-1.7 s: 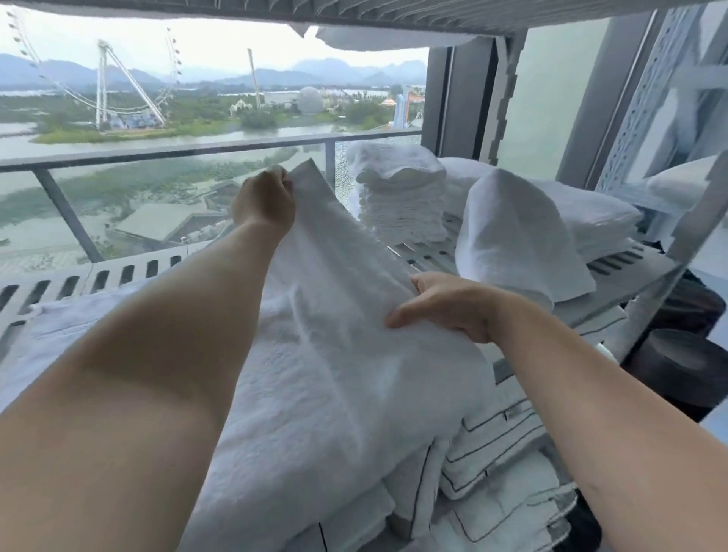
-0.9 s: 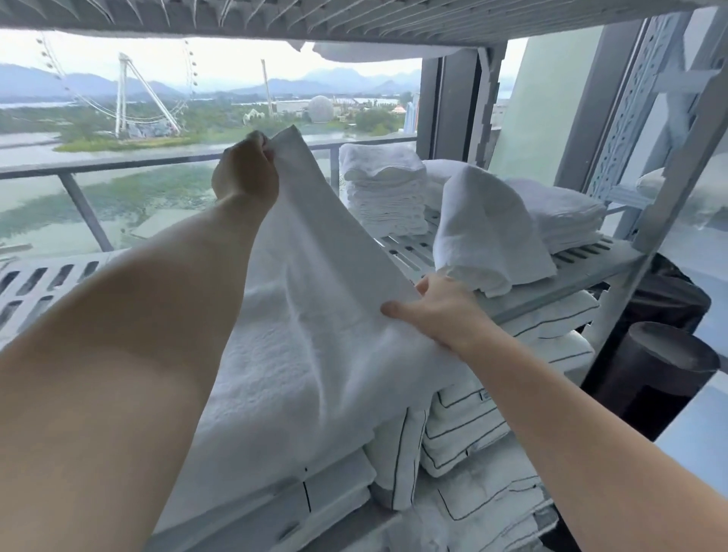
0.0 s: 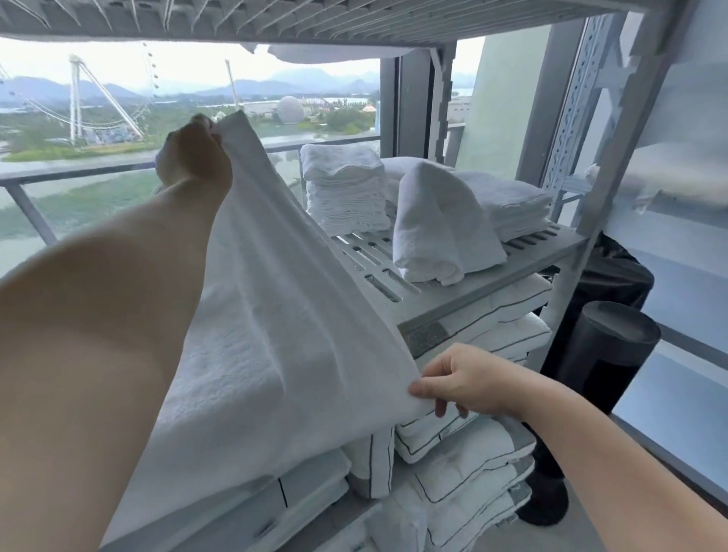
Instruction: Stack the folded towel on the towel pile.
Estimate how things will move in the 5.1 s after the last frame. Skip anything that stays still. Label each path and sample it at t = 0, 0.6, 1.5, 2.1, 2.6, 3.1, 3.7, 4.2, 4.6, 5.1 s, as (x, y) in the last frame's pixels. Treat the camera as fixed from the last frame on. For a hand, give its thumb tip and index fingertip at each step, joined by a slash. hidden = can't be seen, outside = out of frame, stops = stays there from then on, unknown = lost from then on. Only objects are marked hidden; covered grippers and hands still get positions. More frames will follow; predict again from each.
white towel: (256, 341) (299, 345) (292, 319) (295, 337) (269, 336) (268, 344) (249, 355) (252, 359) (230, 353) (209, 358)
left hand: (203, 138)/(209, 134) (264, 146)/(269, 147) (299, 189)/(302, 187) (253, 244)/(245, 251) (159, 231)/(163, 242) (170, 256)/(149, 262) (138, 266)/(129, 265) (166, 261)/(150, 290) (165, 308)/(122, 307) (163, 371)/(167, 369)
right hand: (407, 385)/(413, 401) (419, 371)/(456, 402) (324, 205)/(343, 182) (334, 188)/(329, 197) (326, 192)/(329, 200) (318, 213)/(320, 221) (287, 216)/(283, 221) (269, 239)/(255, 233) (213, 305)/(208, 297) (224, 352)/(229, 332)

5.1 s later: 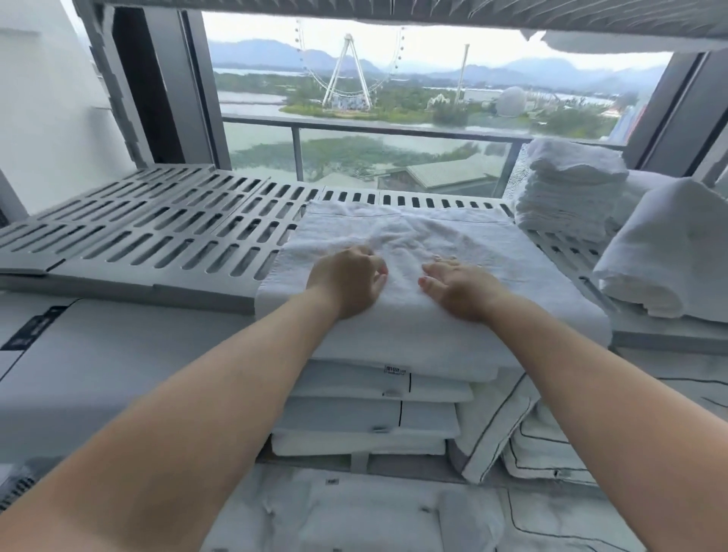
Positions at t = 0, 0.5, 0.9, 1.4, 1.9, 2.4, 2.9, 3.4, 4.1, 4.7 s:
white towel: (409, 279) (429, 278) (435, 280) (459, 261) (451, 251) (429, 256) (421, 250) (421, 252) (429, 258) (419, 265)
left hand: (384, 271)/(382, 273) (374, 361)/(385, 289) (357, 339)/(388, 296) (346, 268)/(342, 274) (310, 214)/(326, 219) (364, 225)/(350, 230) (368, 211)/(341, 222) (380, 222)/(364, 231) (384, 197)/(381, 196) (368, 189)/(366, 192)
right hand: (422, 279)/(425, 269) (456, 337)/(463, 300) (451, 380)/(459, 291) (543, 311)/(538, 290) (577, 230)/(564, 227) (515, 234)/(510, 243) (485, 219)/(503, 237) (495, 231)/(503, 251) (486, 223)/(486, 220) (470, 213)/(460, 210)

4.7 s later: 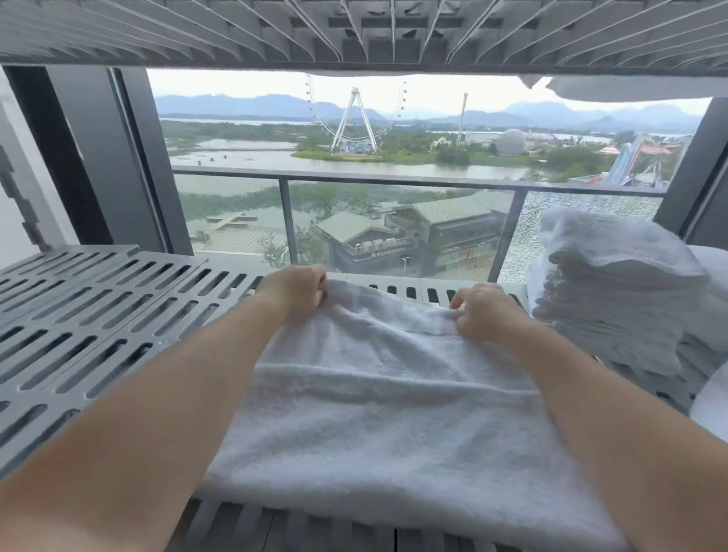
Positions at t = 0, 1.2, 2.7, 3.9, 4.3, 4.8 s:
white towel: (392, 398) (388, 404) (384, 443) (387, 449) (354, 440) (217, 431)
left hand: (319, 287)/(316, 291) (263, 300)/(257, 296) (372, 411)/(366, 364) (458, 461)/(428, 396) (423, 497)/(423, 433) (155, 353)/(156, 385)
right hand: (466, 318)/(452, 309) (533, 342)/(546, 341) (390, 402)/(388, 368) (551, 438)/(582, 435) (451, 332)/(475, 357) (161, 370)/(209, 357)

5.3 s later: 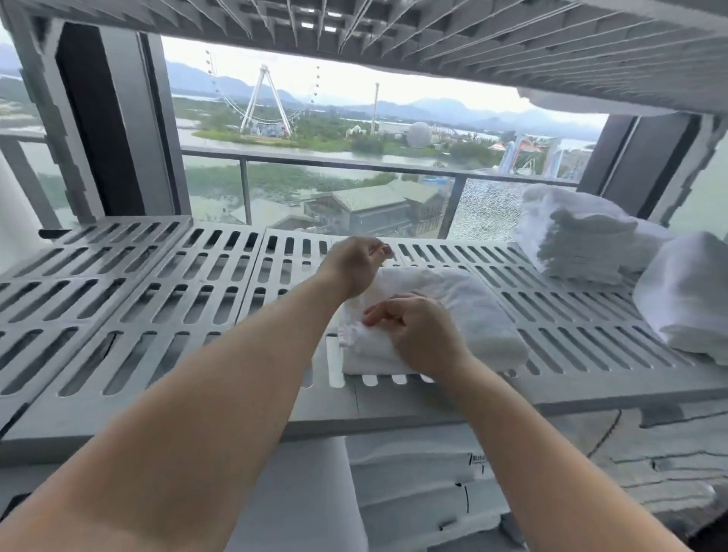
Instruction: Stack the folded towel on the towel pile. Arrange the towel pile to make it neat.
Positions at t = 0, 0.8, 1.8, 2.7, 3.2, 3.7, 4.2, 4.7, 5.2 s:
white towel: (432, 319) (472, 334) (701, 224) (689, 172) (626, 213) (632, 214) stops
white towel: (688, 294) (688, 294) (688, 294) (688, 294) (688, 294) (688, 294) (688, 294) (686, 312) (706, 287)
left hand: (388, 249)/(388, 256) (459, 311)/(445, 316) outside/(701, 192) (691, 168)/(681, 144) (642, 209)/(628, 208) (648, 210)/(641, 221) (673, 205)/(675, 214) (689, 278)/(662, 277) (651, 247)/(640, 216)
right hand: (387, 323)/(363, 324) (520, 325)/(565, 330) outside outside (667, 209)/(660, 210) (671, 211)/(662, 206) (684, 199)/(667, 202) (692, 269)/(679, 268) outside/(726, 222)

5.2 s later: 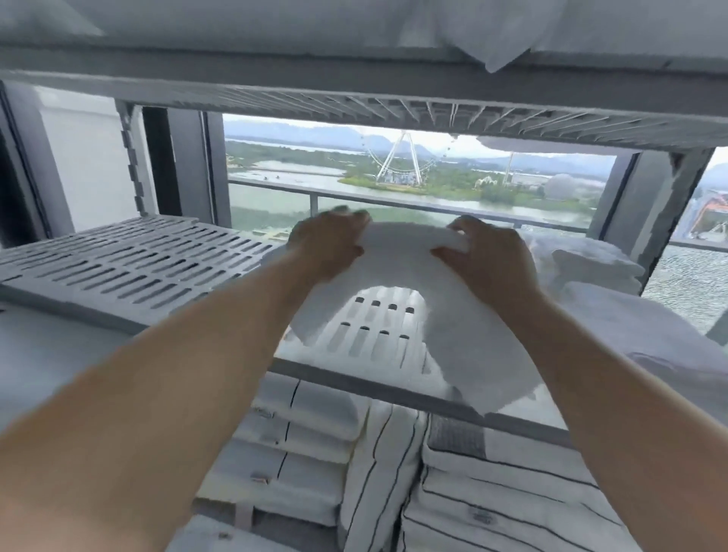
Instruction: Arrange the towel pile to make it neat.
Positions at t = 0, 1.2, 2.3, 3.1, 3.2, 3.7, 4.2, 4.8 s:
white towel: (421, 290) (310, 286) (309, 312) (333, 310) (336, 306) (334, 296) (319, 283) (295, 301)
left hand: (364, 246)/(363, 221) (271, 254)/(279, 242) (262, 268)/(251, 277) (296, 279)/(297, 270) (301, 274)/(303, 266) (295, 258)/(286, 261) (257, 258)/(246, 260) (215, 325)/(206, 321)
right hand: (434, 248)/(449, 234) (305, 277)/(330, 249) (327, 296)/(331, 327) (362, 280)/(360, 286) (365, 276)/(364, 282) (364, 264)/(372, 266) (355, 274)/(364, 280) (383, 376)/(369, 367)

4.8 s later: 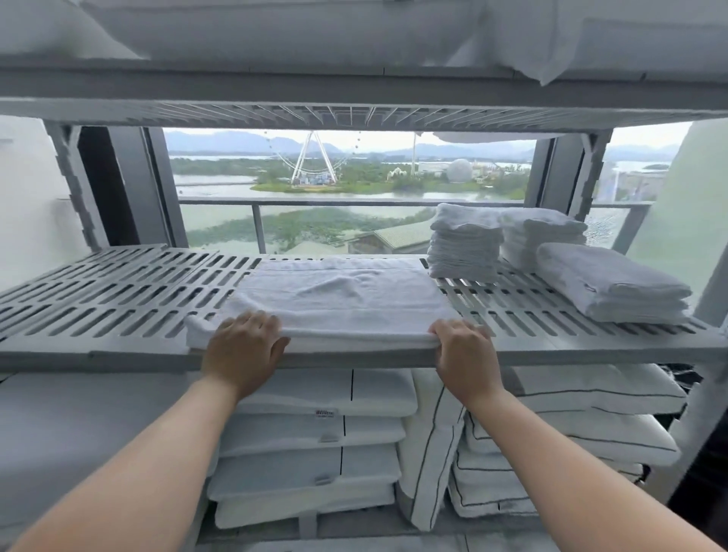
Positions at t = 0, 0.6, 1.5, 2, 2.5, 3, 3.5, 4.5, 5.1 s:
white towel: (336, 302) (334, 315) (338, 316) (332, 320) (340, 317) (339, 319) (337, 308) (336, 314) (336, 307)
left hand: (284, 336)/(267, 336) (248, 364)/(265, 349) (314, 294)/(310, 294) (327, 283)/(321, 273) (316, 270)/(319, 269) (325, 280)/(319, 281) (328, 318)/(322, 325) (299, 371)/(306, 345) (257, 332)/(257, 332)
right hand: (451, 344)/(436, 340) (460, 356)/(436, 333) (351, 302)/(351, 293) (334, 283)/(340, 276) (360, 265)/(356, 255) (351, 288)/(353, 289) (362, 330)/(363, 332) (399, 370)/(390, 345) (428, 328)/(420, 324)

